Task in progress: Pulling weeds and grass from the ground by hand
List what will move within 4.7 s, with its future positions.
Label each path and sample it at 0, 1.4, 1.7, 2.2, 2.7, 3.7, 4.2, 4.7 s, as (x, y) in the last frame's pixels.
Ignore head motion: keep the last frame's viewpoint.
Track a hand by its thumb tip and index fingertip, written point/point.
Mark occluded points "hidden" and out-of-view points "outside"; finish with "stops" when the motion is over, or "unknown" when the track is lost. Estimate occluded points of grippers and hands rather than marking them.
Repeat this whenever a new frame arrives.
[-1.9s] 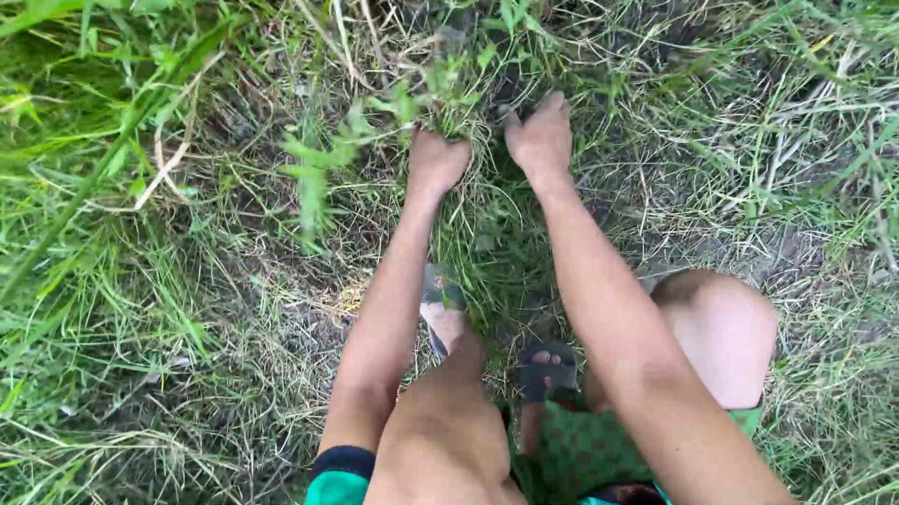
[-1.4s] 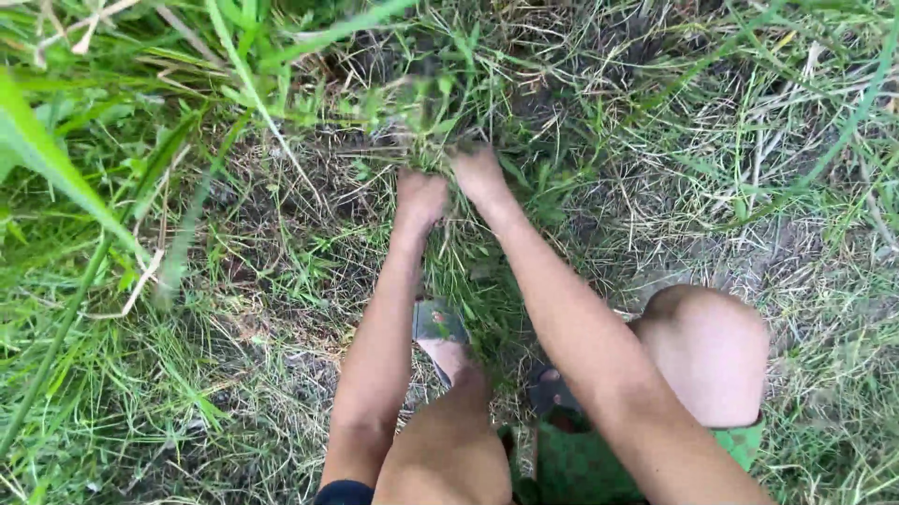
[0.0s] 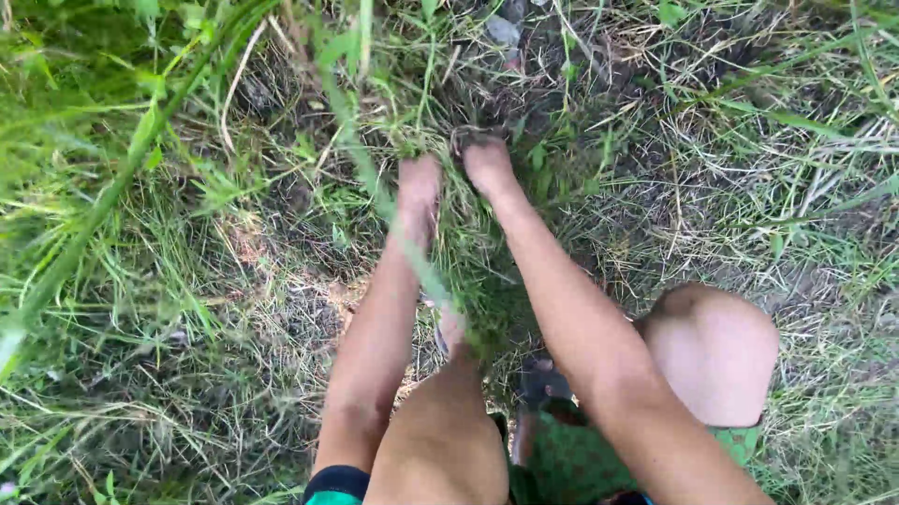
bundle of leafy weeds and dry grass: (428, 147) (290, 235) (350, 198) (383, 129) (308, 163) (267, 185) (278, 149) (300, 184)
left hand: (428, 156)/(430, 159) (287, 214)/(294, 200) (358, 182)/(365, 169) (399, 117)/(410, 110) (333, 143)/(347, 130) (257, 217)/(255, 210) unknown
right hand: (468, 140)/(463, 148) (326, 205)/(311, 190) (408, 156)/(391, 111) (406, 118)/(406, 116) (341, 152)/(325, 146) (314, 168)/(314, 160) (256, 122)/(280, 132) (275, 156)/(280, 174)

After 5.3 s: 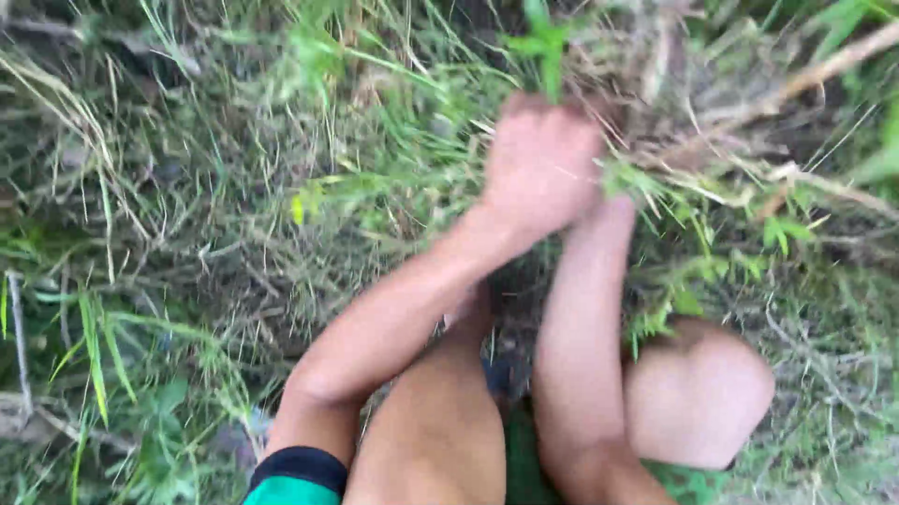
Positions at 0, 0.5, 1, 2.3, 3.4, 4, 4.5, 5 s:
bundle of leafy weeds and dry grass: (618, 133) (774, 70) (265, 130) (490, 6) hidden hidden hidden hidden
left hand: (581, 151)/(580, 127) (715, 100)/(716, 17) (407, 155)/(373, 88) outside unknown
right hand: (578, 115)/(573, 103) (735, 62)/(760, 48) (388, 51)/(408, 73) outside unknown

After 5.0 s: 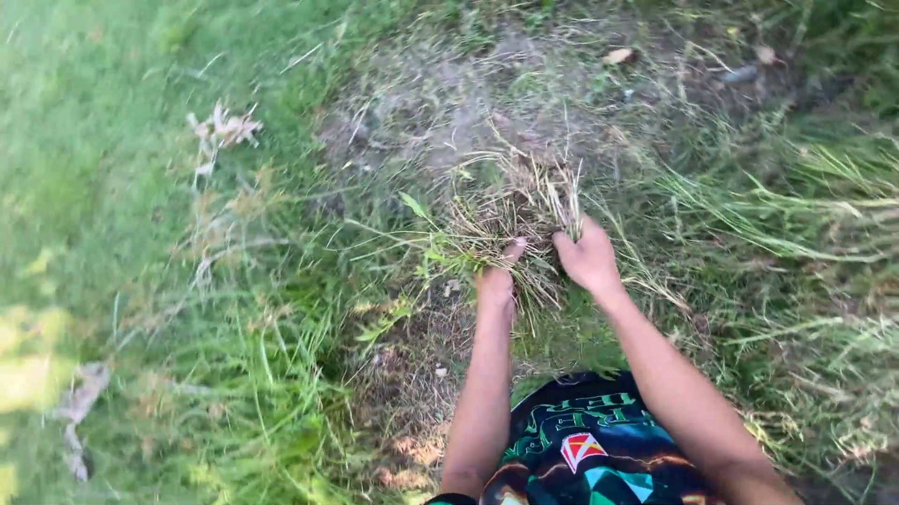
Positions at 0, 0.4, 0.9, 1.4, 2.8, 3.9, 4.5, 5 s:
bundle of leafy weeds and dry grass: (508, 224) (684, 195) (745, 170) (839, 209) (793, 237) (898, 205) outside hidden
left hand: (520, 246)/(500, 237) (682, 224)/(668, 215) (770, 174)/(753, 155) (850, 241)/(826, 223) (804, 240)/(790, 227) outside/(890, 202) outside (862, 183)/(830, 167)
right hand: (560, 237)/(560, 218) (753, 220)/(758, 212) outside (872, 247)/outside outside outside outside (835, 174)/(805, 156)

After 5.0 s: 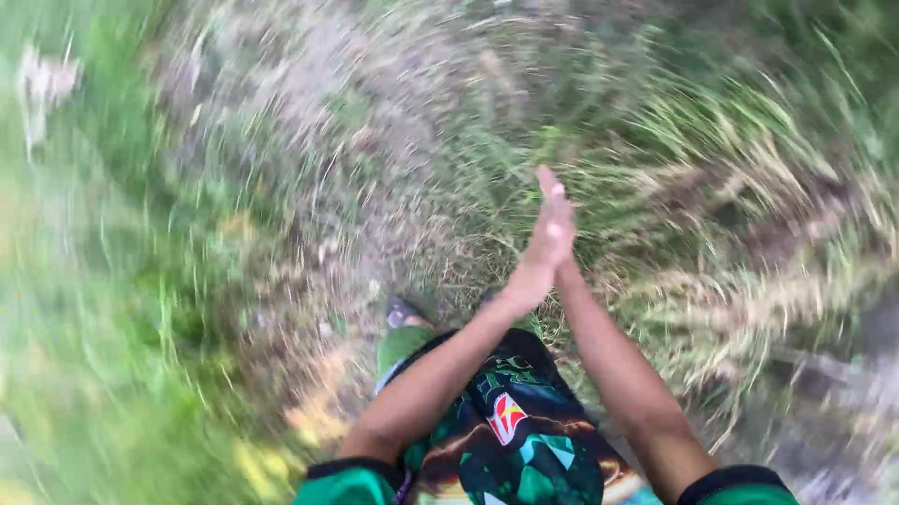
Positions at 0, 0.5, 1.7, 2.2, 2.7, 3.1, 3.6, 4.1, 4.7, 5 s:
left hand: (553, 225)/(551, 190) (320, 280)/(303, 262) (202, 361)/(190, 357) (227, 371)/(225, 371) (265, 329)/(259, 328) (261, 314)/(262, 313) (258, 330)/(248, 333) (272, 308)/(264, 308) (271, 299)/(279, 294) (276, 294)/(283, 291)
right hand: (550, 201)/(537, 171) (309, 281)/(296, 284) (207, 348)/(212, 353) (213, 366)/(229, 365) (268, 317)/(254, 305) (262, 308)/(263, 307) (260, 328)/(260, 327) (274, 282)/(266, 279) (286, 287)/(287, 285) (285, 302)/(286, 299)

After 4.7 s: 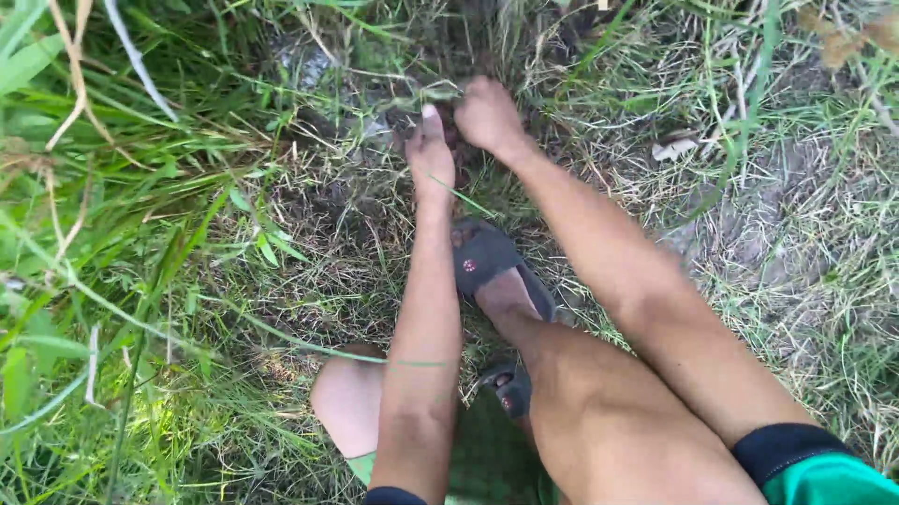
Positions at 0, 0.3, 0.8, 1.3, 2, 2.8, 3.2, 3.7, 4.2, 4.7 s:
small tuft of weeds with roots: (438, 119) (468, 150) (444, 160) (447, 157) (421, 190) (316, 301) (346, 257) (318, 192) hidden hidden
clump of long green grass: (169, 161) (169, 161) (169, 161) (169, 161) (169, 161) (169, 161) (169, 161) (169, 161) (212, 232) (231, 209)
left hand: (425, 105)/(442, 103) (461, 117)/(471, 120) (442, 133)/(433, 122) (440, 134)/(451, 130) (399, 180)/(405, 157) (320, 318)/(299, 304) (357, 280)/(347, 262) (338, 222)/(322, 203) (270, 182)/(267, 176) (267, 166)/(275, 168)
right hand: (464, 100)/(467, 96) (478, 177)/(479, 165) (437, 39)/(427, 21) (432, 75)/(440, 70) (450, 228)/(438, 209) (378, 307)/(352, 300) (369, 238)/(362, 227) (361, 179)/(322, 164) (304, 180)/(290, 167) (292, 172)/(292, 187)

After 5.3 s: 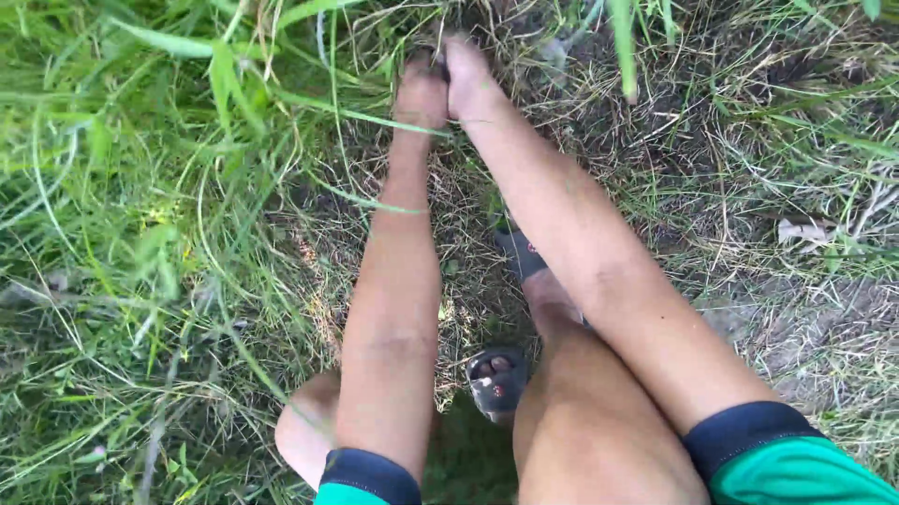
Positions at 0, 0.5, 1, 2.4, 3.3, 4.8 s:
clump of long green grass: (344, 70) (358, 82) (364, 91) (379, 114) (406, 139) (257, 373)
left hand: (438, 76)/(437, 69) (460, 86)/(457, 84) (448, 86)/(449, 88) (475, 99)/(475, 100) (486, 140)/(484, 140) (300, 328)/(294, 315)
right hand: (445, 31)/(432, 39) (456, 35)/(450, 56) (456, 31)/(448, 49) (468, 33)/(452, 56) (494, 72)/(481, 91) (297, 265)/(306, 268)

